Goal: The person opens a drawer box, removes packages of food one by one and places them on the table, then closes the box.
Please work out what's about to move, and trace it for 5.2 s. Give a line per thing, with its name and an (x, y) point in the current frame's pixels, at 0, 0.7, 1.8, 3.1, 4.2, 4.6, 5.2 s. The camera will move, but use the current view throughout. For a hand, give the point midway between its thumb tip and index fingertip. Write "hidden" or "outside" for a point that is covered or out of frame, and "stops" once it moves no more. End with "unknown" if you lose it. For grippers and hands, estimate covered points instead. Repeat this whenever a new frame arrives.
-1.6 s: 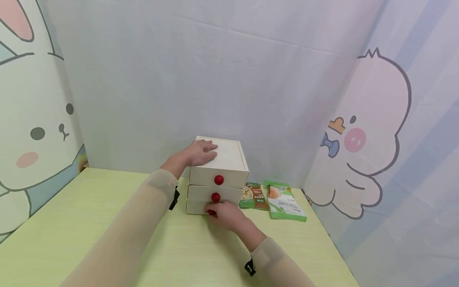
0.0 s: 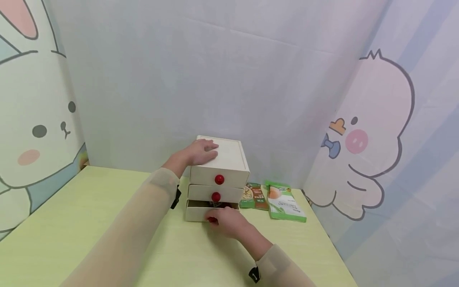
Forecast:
cream drawer with red knob: (205, 211) (206, 218) (207, 222) (208, 229) (208, 232) stops
right hand: (208, 226) (210, 236) (207, 243) (206, 259) (203, 270) (203, 273) (202, 277)

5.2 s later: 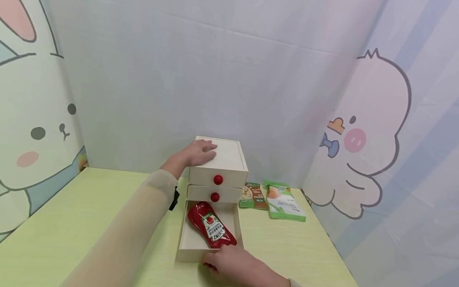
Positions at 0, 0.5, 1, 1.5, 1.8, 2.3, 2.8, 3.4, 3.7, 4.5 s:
right hand: (202, 278) (201, 281) (201, 283) (202, 285) (198, 278) (201, 234) (200, 231) stops

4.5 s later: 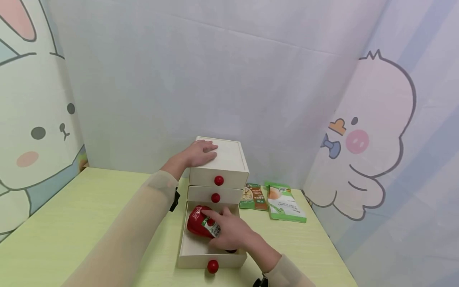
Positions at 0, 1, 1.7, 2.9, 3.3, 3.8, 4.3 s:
red ketchup pouch: (211, 226) (233, 229) (263, 225) (263, 224) (264, 223) (263, 221) (270, 226)
right hand: (203, 231) (228, 232) (259, 227) (262, 226) (265, 227) (260, 223) (237, 230)

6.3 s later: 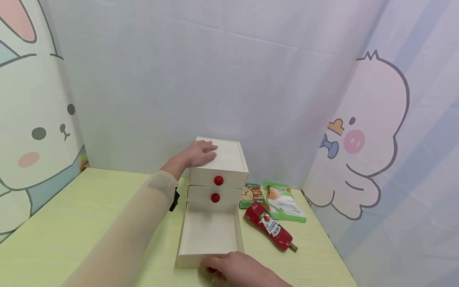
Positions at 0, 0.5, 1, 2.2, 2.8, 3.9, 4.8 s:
cream drawer with red knob: (211, 237) (210, 236) (210, 235) (208, 229) (209, 222) (209, 218) (208, 215)
right hand: (203, 283) (203, 281) (203, 278) (202, 263) (206, 249) (206, 239) (206, 231)

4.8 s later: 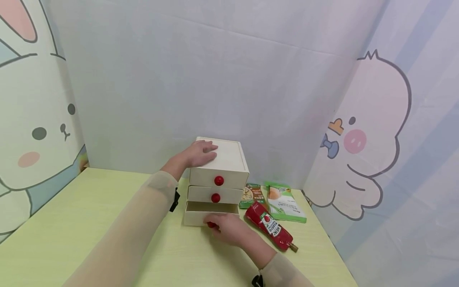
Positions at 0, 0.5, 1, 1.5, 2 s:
right hand: (207, 231) (207, 228) (207, 223) (207, 219) (207, 219)

